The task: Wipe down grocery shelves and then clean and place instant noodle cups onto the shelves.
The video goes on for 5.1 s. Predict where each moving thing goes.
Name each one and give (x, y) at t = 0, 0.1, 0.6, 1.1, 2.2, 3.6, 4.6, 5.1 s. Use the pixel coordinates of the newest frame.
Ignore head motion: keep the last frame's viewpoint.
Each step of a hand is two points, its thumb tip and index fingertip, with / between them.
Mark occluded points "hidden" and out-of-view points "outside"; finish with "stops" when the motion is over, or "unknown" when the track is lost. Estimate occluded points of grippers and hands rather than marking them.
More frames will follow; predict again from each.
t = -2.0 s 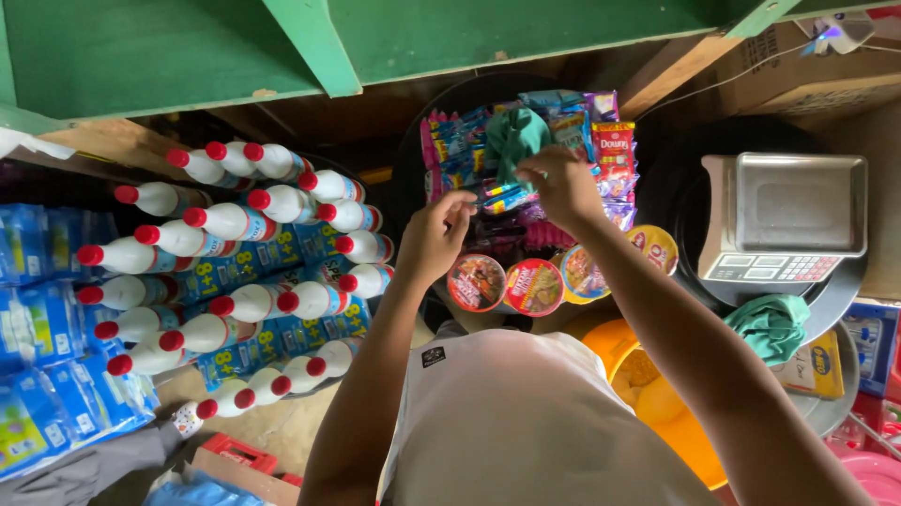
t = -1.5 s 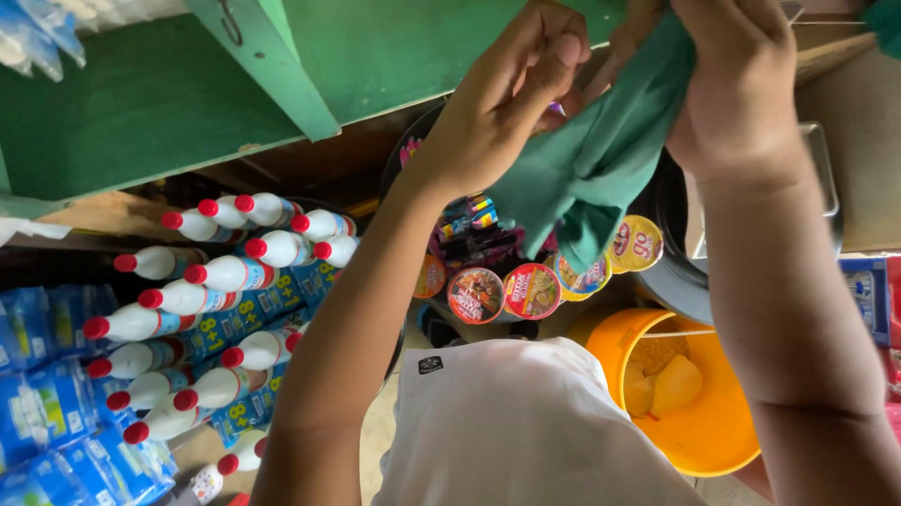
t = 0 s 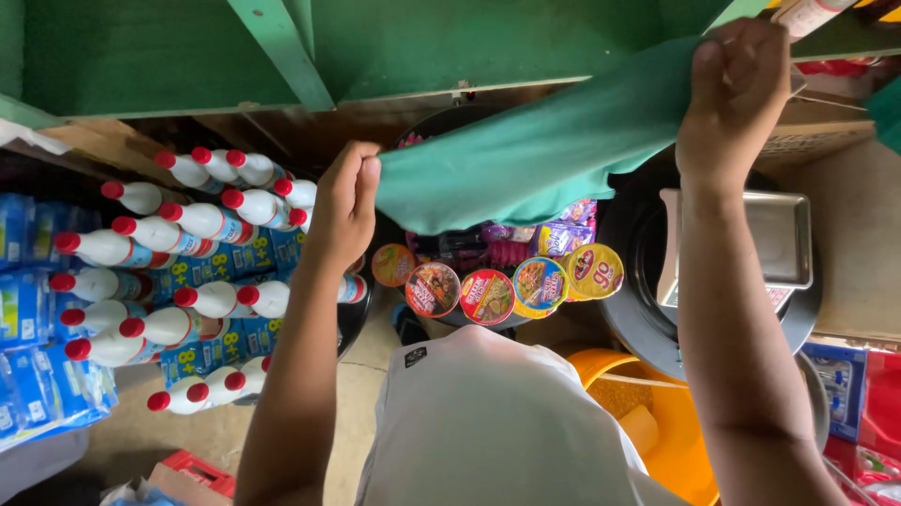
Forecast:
green wiping cloth: (528, 155) (527, 157) (462, 142) (462, 184) (458, 162) (500, 158) (497, 148) (666, 200)
left hand: (376, 159)/(378, 158) (375, 162)/(371, 153) (328, 120)/(309, 109) (367, 251)/(370, 243) (387, 179)/(405, 191) (486, 173)/(481, 137) (405, 57)/(404, 9) unknown
right hand: (711, 47)/(717, 55) (713, 56)/(727, 43) (668, 59)/(671, 57) (615, 222)/(614, 218) (433, 209)/(418, 199) (543, 134)/(553, 130) (663, 124)/(666, 99) unknown

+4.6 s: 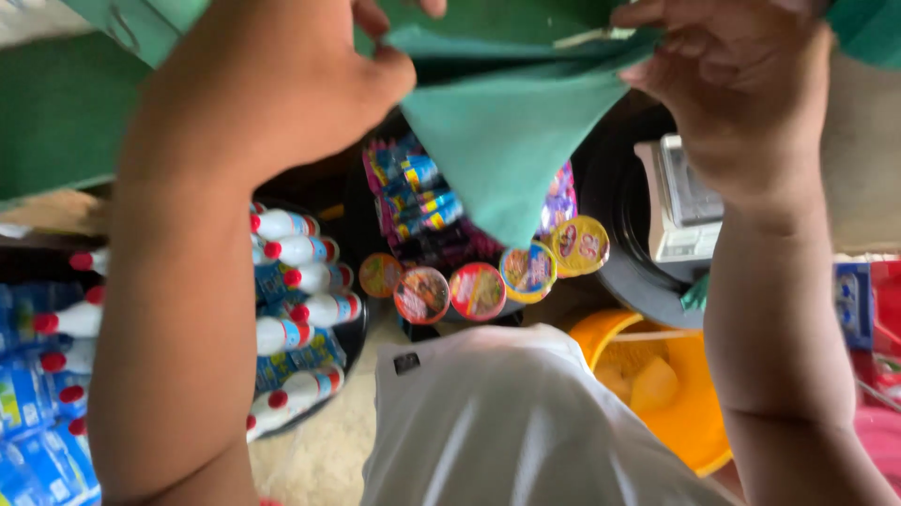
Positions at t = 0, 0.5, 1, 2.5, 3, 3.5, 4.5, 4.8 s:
green wiping cloth: (507, 126) (680, 135) (817, 141) outside (887, 154) (761, 229) (757, 183) (751, 172)

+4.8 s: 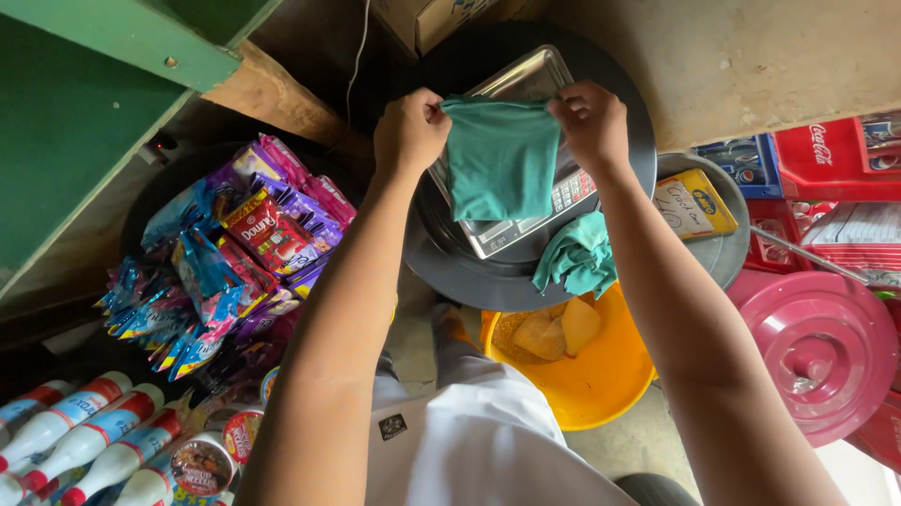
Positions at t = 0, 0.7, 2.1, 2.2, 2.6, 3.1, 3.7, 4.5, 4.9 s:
green wiping cloth: (500, 157) (500, 169) (496, 237) (512, 257) (501, 170) (504, 174) (505, 182) (510, 201) (390, 292)
left hand: (442, 114)/(438, 107) (455, 223)/(444, 206) (458, 251)/(453, 245) (463, 241)/(457, 234) (463, 124)/(457, 121) (461, 155)/(459, 143) (456, 221)/(466, 196) (465, 216)/(457, 201) (388, 289)/(403, 257)
right hand: (550, 107)/(559, 99) (559, 216)/(569, 210) (554, 258)/(556, 245) (564, 255)/(569, 241) (550, 127)/(557, 116) (554, 153)/(554, 141) (554, 215)/(549, 189) (543, 198)/(550, 181) (450, 261)/(449, 241)

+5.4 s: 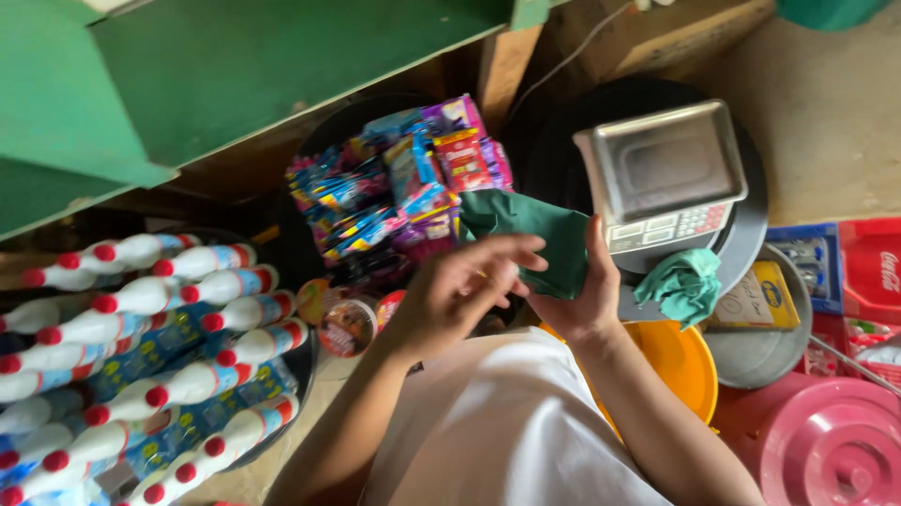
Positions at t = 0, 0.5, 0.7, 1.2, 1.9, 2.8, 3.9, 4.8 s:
green wiping cloth: (532, 236) (406, 250) (401, 247) (446, 237) (498, 252) (543, 208) (351, 227) (381, 220)
blue-lidded instant noodle cup: (452, 285) (452, 285) (452, 285) (452, 285) (452, 285) (453, 282) (355, 244) (387, 256)
left hand: (518, 276)/(538, 248) (358, 246)/(316, 189) (348, 246)/(346, 206) (433, 244)/(449, 216) (451, 254)/(416, 221) (468, 318)/(442, 250) (339, 235)/(358, 201) (356, 248)/(394, 220)
right hand: (597, 225)/(551, 232) (447, 252)/(437, 231) (432, 285)/(439, 243) (488, 247)/(455, 236) (540, 197)/(468, 215) (592, 174)/(524, 157) (353, 204)/(341, 203) (385, 202)/(375, 219)

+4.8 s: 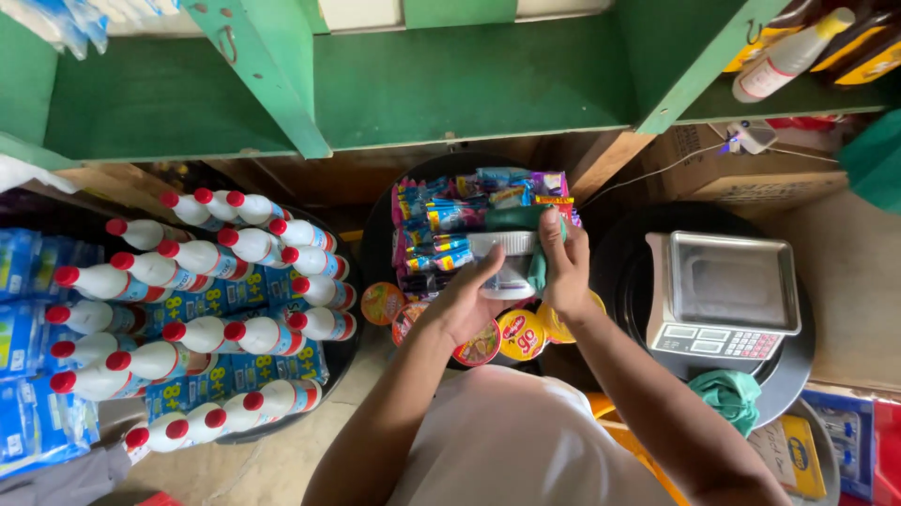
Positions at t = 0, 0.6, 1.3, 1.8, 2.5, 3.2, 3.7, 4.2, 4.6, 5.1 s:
green wiping cloth: (527, 229) (503, 228) (520, 233) (486, 228) (514, 241) outside outside outside outside outside
blue-lidded instant noodle cup: (504, 264) (488, 253) (487, 251) (467, 260) (423, 225) outside outside outside (223, 3) (229, 11)
left hand: (491, 246)/(520, 236) (479, 222)/(507, 215) (448, 212)/(492, 211) (452, 216)/(480, 211) (380, 196)/(429, 187) outside outside outside outside outside
right hand: (542, 214)/(516, 227) (520, 216)/(517, 218) (541, 212)/(503, 200) (487, 259)/(479, 202) (535, 213)/(488, 201) outside outside outside outside outside

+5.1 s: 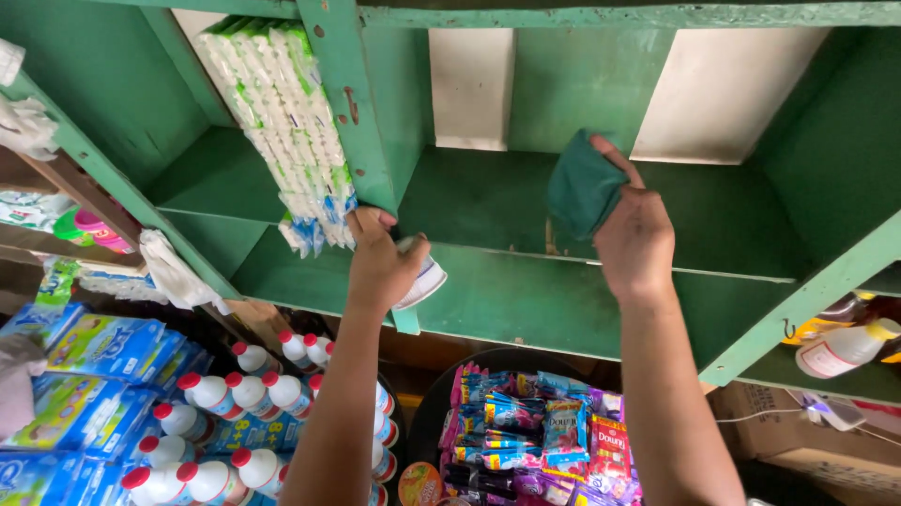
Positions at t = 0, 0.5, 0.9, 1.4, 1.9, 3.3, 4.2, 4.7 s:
green wiping cloth: (584, 190) (468, 224) (435, 169) (662, 187) (496, 187) (771, 250) (727, 248) (734, 232)
blue-lidded instant noodle cup: (420, 278) (416, 273) (420, 266) (418, 273) (432, 273) (433, 276) (433, 265) (441, 259)
left hand: (420, 236)/(383, 217) (415, 236)/(380, 217) (421, 234)/(385, 214) (421, 237)/(390, 218) (433, 233)/(398, 217) (441, 240)/(410, 217) (444, 232)/(413, 206) (449, 223)/(418, 200)
right hand: (616, 188)/(578, 149) (459, 206)/(460, 192) (420, 197)/(424, 163) (631, 200)/(646, 190) (466, 226)/(479, 206) (751, 261)/(787, 243) (694, 250)/(725, 241) (815, 238)/(763, 211)

